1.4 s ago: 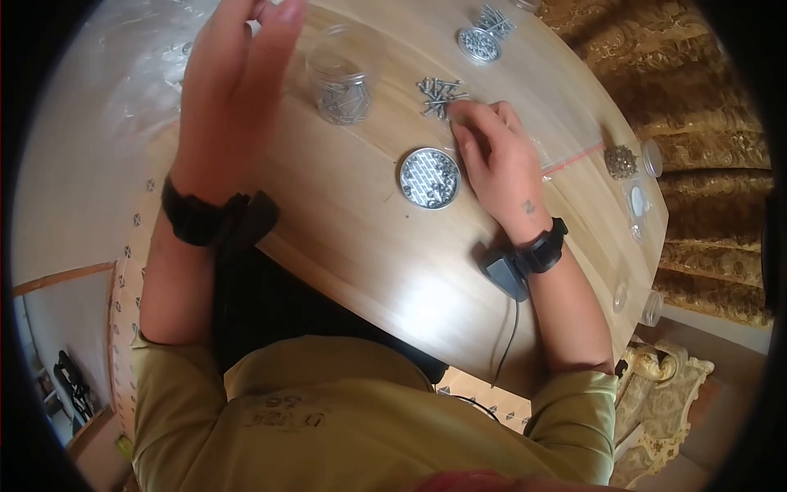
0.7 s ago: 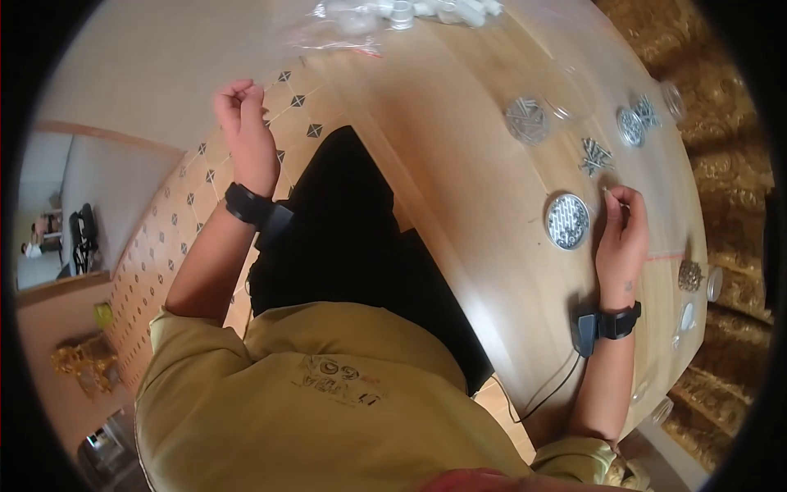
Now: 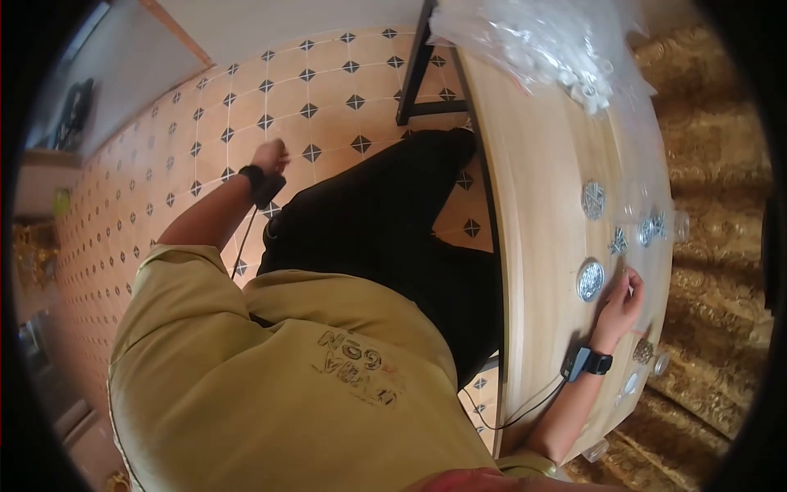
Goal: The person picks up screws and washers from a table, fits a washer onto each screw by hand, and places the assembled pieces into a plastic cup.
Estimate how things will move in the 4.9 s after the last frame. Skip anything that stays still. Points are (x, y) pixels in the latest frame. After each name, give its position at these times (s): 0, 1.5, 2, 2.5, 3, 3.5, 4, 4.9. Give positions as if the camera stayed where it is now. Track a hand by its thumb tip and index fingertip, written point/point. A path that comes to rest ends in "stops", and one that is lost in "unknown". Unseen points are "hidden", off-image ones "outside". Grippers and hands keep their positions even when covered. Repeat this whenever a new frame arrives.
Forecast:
small silver screw: hidden hidden hidden (209, 167) (208, 168) (207, 168) (206, 169) (269, 143)
left hand: (281, 140)/(284, 148) (228, 142)/(242, 163) (212, 163)/(210, 164) (209, 169)/(211, 163) (195, 176)/(195, 180) (189, 187)/(185, 192) (207, 169)/(209, 165) (260, 114)/(261, 118)
right hand: (625, 277)/(625, 270) (237, 127)/(233, 113) (265, 133)/(267, 129) (358, 128)/(361, 127) (368, 86)/(371, 84) (373, 82)/(374, 79) (334, 174)/(338, 176) outside

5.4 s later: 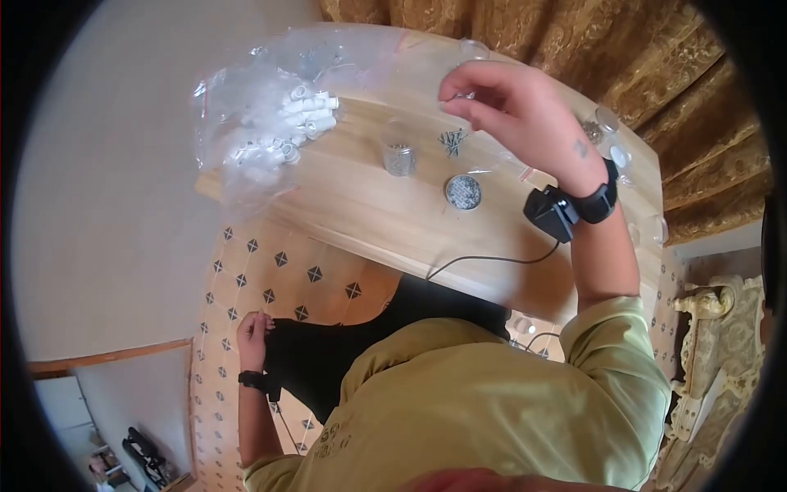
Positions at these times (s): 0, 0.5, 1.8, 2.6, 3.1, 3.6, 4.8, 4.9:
small silver screw: (269, 325) (324, 272) hidden (464, 196) (458, 192) hidden hidden hidden
left hand: (260, 313)/(268, 319) (312, 267)/(317, 271) (455, 208)/(452, 204) (455, 204)/(452, 202) (458, 200)/(452, 198) (403, 145)/(396, 147) (476, 168)/(477, 159) (473, 166)/(474, 154)
right hand: (457, 105)/(455, 95) (427, 71)/(426, 60) (492, 197)/(476, 181) (498, 199)/(476, 175) (500, 193)/(482, 172) (483, 188)/(479, 175) (477, 153)/(474, 147) (478, 151)/(474, 145)

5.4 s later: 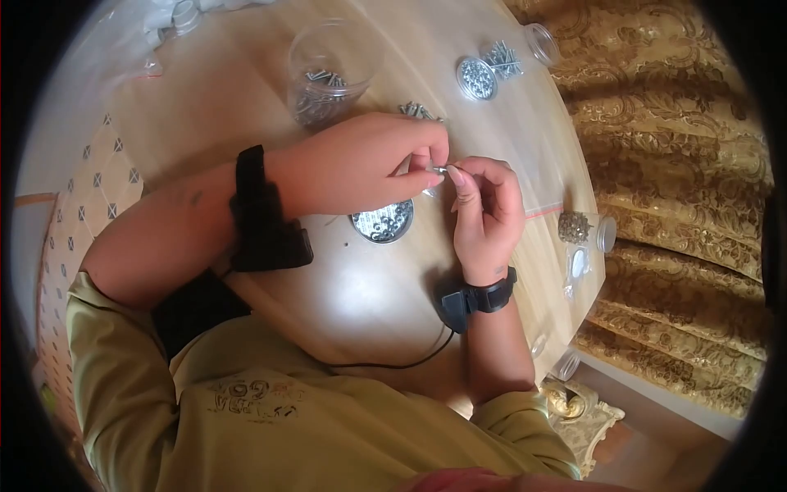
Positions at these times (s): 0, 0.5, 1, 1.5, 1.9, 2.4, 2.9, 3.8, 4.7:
small silver screw: (441, 170) (449, 200) (446, 205) (431, 193) (418, 197) (425, 195) (408, 218) stops
small silver nut: (439, 170) (445, 200) (443, 205) hidden hidden hidden (403, 220) (412, 210) (404, 209)
left hand: (429, 181)/(432, 165) (425, 238)/(427, 217) (425, 230)/(425, 208) (421, 199)/(417, 186) (406, 197)/(397, 190) (371, 261)/(403, 229) (370, 277)/(401, 224) (370, 266)/(388, 248) (376, 271)/(387, 249)
right hand: (454, 175)/(462, 167) (461, 207)/(472, 205) (457, 214)/(472, 211) (443, 199)/(456, 189) (423, 199)/(426, 186) (427, 211)/(427, 206) (412, 227)/(415, 225) stops

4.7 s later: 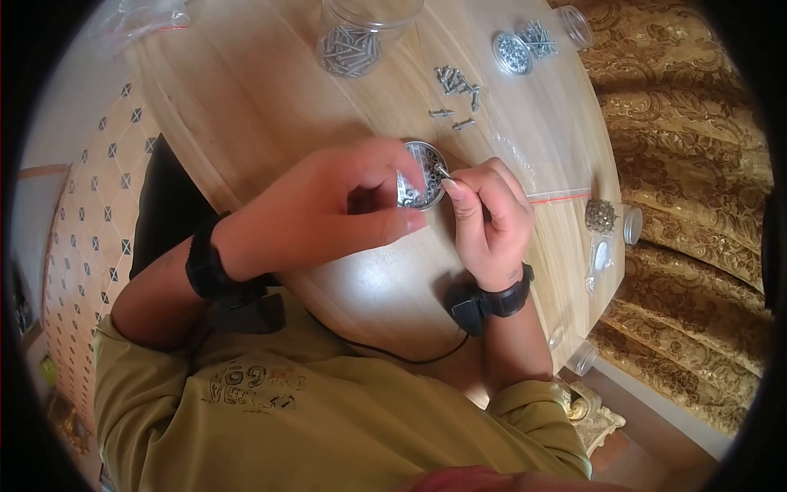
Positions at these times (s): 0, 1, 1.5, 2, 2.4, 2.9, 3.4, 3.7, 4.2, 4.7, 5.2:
small silver screw: (444, 173) (442, 172) (432, 181) (421, 196) outside hidden hidden hidden hidden hidden hidden
small silver screw: (464, 124) (464, 124) (464, 124) (464, 124) (464, 124) (461, 147) (467, 157) (471, 165) (462, 160) (455, 167) hidden
left hand: (405, 230)/(418, 208) (410, 221)/(413, 200) (410, 214)/(404, 203) (407, 209)/(407, 202) outside (459, 125)/(495, 89) (484, 135)/(484, 154) (477, 146)/(458, 169) (456, 147)/(435, 158) (436, 161)/(427, 158) (403, 146)/(400, 142)
right hand: (444, 182)/(451, 183) (442, 182)/(449, 183) (433, 195)/(443, 189) (410, 223)/(424, 207) (465, 169)/(475, 156) (477, 157)/(479, 148) (507, 161)/(513, 151) (465, 175)/(482, 158) (451, 171)/(467, 156) (448, 180)/(461, 163) (480, 211)/(473, 164)

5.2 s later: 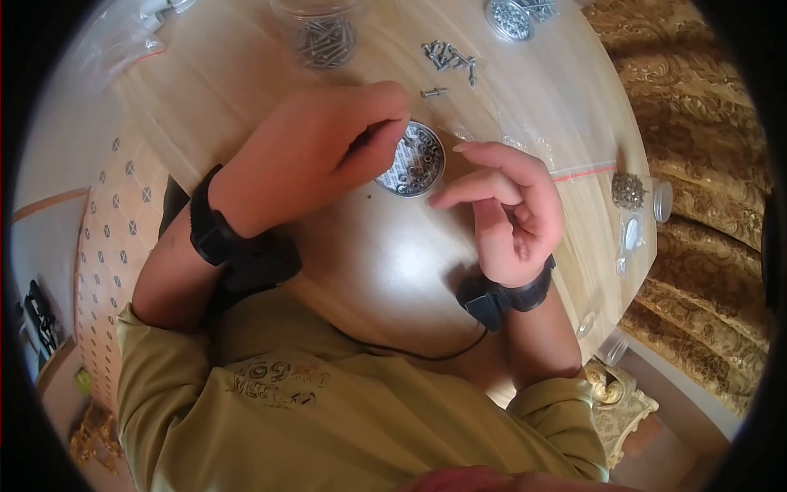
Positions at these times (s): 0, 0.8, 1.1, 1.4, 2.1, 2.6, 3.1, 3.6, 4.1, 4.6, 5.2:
small silver screw: (434, 92) (434, 92) (434, 92) (434, 92) (434, 92) (434, 92) (446, 115) (458, 139) (458, 135) hidden hidden
left hand: (389, 135)/(386, 130) (388, 126)/(385, 122) (391, 126)/(386, 123) (395, 123)/(388, 119) (394, 117)/(388, 115) outside (417, 97)/(429, 84) (441, 129)/(435, 120) (432, 128)/(418, 123) (421, 124)/(397, 119) (420, 118)/(389, 114)
right hand: (486, 196)/(467, 145) (472, 195)/(461, 123) (462, 191)/(456, 124) (459, 185)/(454, 128) (459, 183)/(444, 137) (466, 166)/(455, 135) (457, 148)/(445, 116) (460, 153)/(470, 141) (498, 177)/(492, 142) (482, 193)/(464, 162) (480, 198)/(456, 171)

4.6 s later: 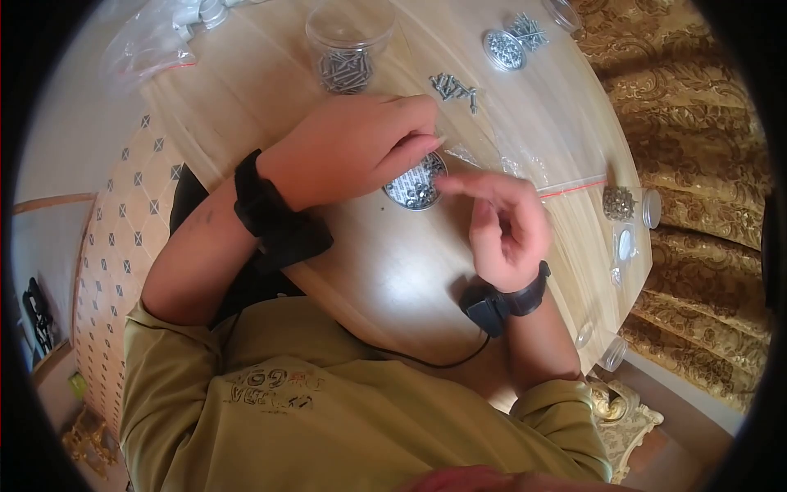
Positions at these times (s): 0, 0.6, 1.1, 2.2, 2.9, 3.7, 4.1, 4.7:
small silver screw: hidden hidden hidden hidden hidden hidden (486, 128) (488, 149)
left hand: (428, 144)/(408, 139) (427, 139)/(401, 135) (427, 139)/(406, 134) outside (444, 108)/(461, 90) (452, 116)/(454, 104) (473, 127)/(487, 108) (485, 154)/(491, 141)
right hand: (481, 205)/(465, 176) (479, 209)/(458, 184) (475, 215)/(457, 206) (477, 194)/(455, 186) (471, 177)/(477, 118) (481, 176)/(489, 125) (493, 166)/(502, 131) (481, 170)/(495, 141)

